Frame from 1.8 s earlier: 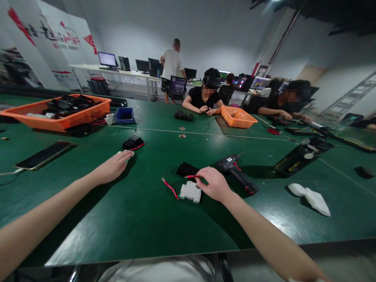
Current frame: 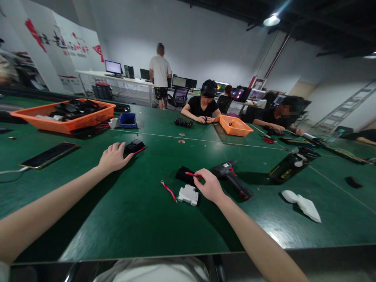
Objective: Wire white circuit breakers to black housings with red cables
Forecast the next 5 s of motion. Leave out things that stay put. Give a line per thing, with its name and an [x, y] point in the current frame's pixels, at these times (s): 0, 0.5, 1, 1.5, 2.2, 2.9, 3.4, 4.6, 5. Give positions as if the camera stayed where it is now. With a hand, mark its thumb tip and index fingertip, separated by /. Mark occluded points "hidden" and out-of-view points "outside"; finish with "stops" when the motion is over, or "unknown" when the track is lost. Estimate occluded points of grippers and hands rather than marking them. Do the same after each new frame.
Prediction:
short red cable with ring terminal: [193, 175] [194, 172] [208, 183] stops
wired black housing and white breaker assembly: [133, 149] [132, 147] [130, 149] [131, 148] [132, 150] [91, 177] [80, 176] [50, 184] [50, 184]
left hand: [133, 153]/[126, 143] [136, 150]/[133, 142] [133, 148]/[131, 142] [131, 151]/[131, 142] [133, 155]/[132, 143] [81, 187]/[87, 168] [68, 185]/[79, 163] [102, 171]/[95, 172] [100, 170]/[95, 172]
right hand: [196, 178]/[194, 178] [198, 176]/[198, 176] [132, 183]/[136, 179] [104, 180]/[107, 173] [119, 204]/[122, 196] [170, 214]/[167, 206] [171, 213]/[167, 206] [170, 213]/[167, 207] [171, 219]/[169, 212]

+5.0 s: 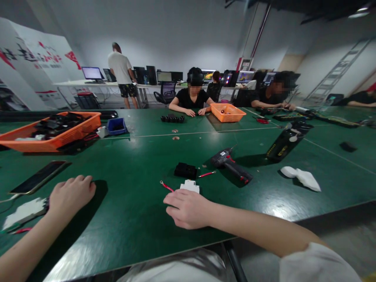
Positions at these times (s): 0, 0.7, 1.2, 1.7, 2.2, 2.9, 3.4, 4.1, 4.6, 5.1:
white circuit breaker with orange switch: [190, 187] [190, 187] [189, 190] [188, 188] [191, 178] [191, 180] [184, 181] [170, 187] [169, 179] [168, 179]
short red cable with ring terminal: [167, 186] [167, 186] [167, 186] [170, 190] [155, 186] [162, 188] [170, 195] [170, 193] [171, 191] [166, 191]
left hand: [95, 183]/[90, 185] [135, 182]/[137, 177] [161, 188]/[168, 184] [161, 189]/[164, 188] [153, 170]/[154, 180] [157, 175]/[154, 186] [162, 189]/[161, 189] [163, 190]/[164, 190] [161, 183]/[163, 180] [161, 183]/[162, 179]
right hand: [174, 217]/[171, 211] [192, 176]/[189, 175] [186, 191]/[183, 180] [186, 199]/[180, 183] [189, 182]/[187, 175] [189, 187]/[187, 175] [186, 188]/[179, 177] [172, 201]/[168, 179] [183, 190]/[184, 189] [171, 199]/[170, 191]

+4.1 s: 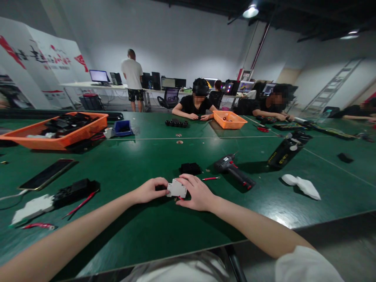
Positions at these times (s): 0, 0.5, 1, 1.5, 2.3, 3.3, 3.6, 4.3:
white circuit breaker with orange switch: [177, 189] [175, 181] stops
short red cable with ring terminal: [177, 195] [177, 193] [173, 192] [173, 193] [172, 193] [180, 193] [179, 194] [176, 205]
short red cable with ring terminal: [210, 179] [210, 179] [210, 179] [209, 179] [207, 179] [193, 193] [187, 199] [181, 206]
left hand: [169, 192]/[170, 192] [168, 185]/[169, 182] [168, 185]/[168, 181] [163, 194]/[163, 192] [159, 188]/[159, 187] [168, 199]/[173, 200] [173, 209]/[180, 199] [175, 212]/[177, 211]
right hand: [178, 203]/[175, 180] [189, 193]/[190, 192] [178, 201]/[176, 193] [193, 191]/[194, 189] [210, 179]/[210, 175] [193, 196]/[192, 195] [188, 200]/[186, 198] [181, 207]/[179, 205]

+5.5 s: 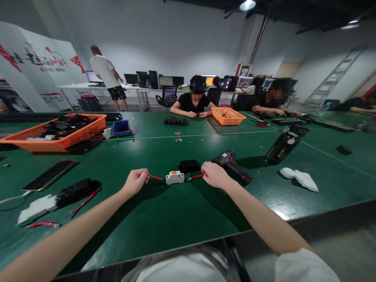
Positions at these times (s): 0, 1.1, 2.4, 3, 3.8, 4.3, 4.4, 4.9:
white circuit breaker with orange switch: [175, 178] [184, 173] [185, 176] [185, 176] [185, 171] [185, 174] [186, 174] [184, 177]
short red cable with ring terminal: [154, 177] [166, 175] [166, 180] [167, 180] [166, 176] [167, 179] stops
left hand: [147, 172]/[146, 182] [157, 174]/[163, 174] [157, 182]/[163, 180] [158, 180]/[163, 180] [156, 178]/[163, 175] [158, 180]/[164, 179] stops
right hand: [205, 174]/[203, 174] [189, 176]/[187, 171] [190, 177]/[187, 173] [190, 176]/[187, 173] [190, 173]/[187, 169] [191, 175]/[187, 171] stops

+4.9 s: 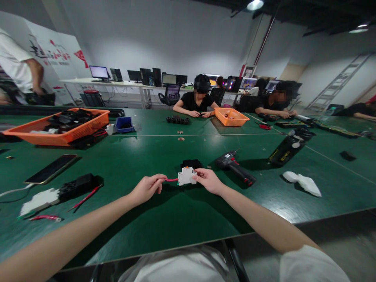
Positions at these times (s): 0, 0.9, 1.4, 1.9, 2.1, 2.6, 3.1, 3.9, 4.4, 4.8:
white circuit breaker with orange switch: [187, 177] [182, 185] [182, 189] [186, 185] [185, 188] [184, 184] [185, 184] [184, 188] [181, 189] [180, 188]
short red cable with ring terminal: [170, 180] [171, 189] [171, 193] [172, 191] [173, 191] [172, 187] [172, 187] [172, 190] [166, 190] [164, 189]
left hand: [163, 180]/[167, 180] [170, 192]/[171, 193] [171, 195]/[171, 195] [171, 193]/[169, 194] [171, 193]/[171, 192] [170, 189]/[170, 189] [171, 189]/[174, 187] [171, 193]/[174, 192] [171, 192]/[174, 191] [170, 191]/[172, 189]
right hand: [192, 177]/[189, 172] [190, 188]/[185, 182] [191, 191]/[188, 186] [190, 192]/[187, 184] [188, 193]/[189, 189] [187, 189]/[185, 185] [188, 189]/[187, 185] [186, 193]/[188, 189] [198, 179]/[195, 169] [228, 167]/[235, 166]

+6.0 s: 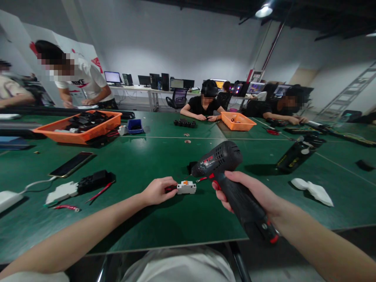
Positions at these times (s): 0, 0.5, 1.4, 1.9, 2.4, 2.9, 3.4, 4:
black and red cordless screwdriver: [231, 180] [222, 187] [217, 191] [218, 191] [232, 177] [235, 167] [245, 173] [246, 175]
right hand: [224, 170]/[215, 186] [212, 179]/[209, 196] [208, 182]/[206, 199] [208, 182]/[206, 200] [223, 171]/[215, 184] [231, 173]/[238, 172] [240, 175]/[246, 171] [210, 182]/[209, 184]

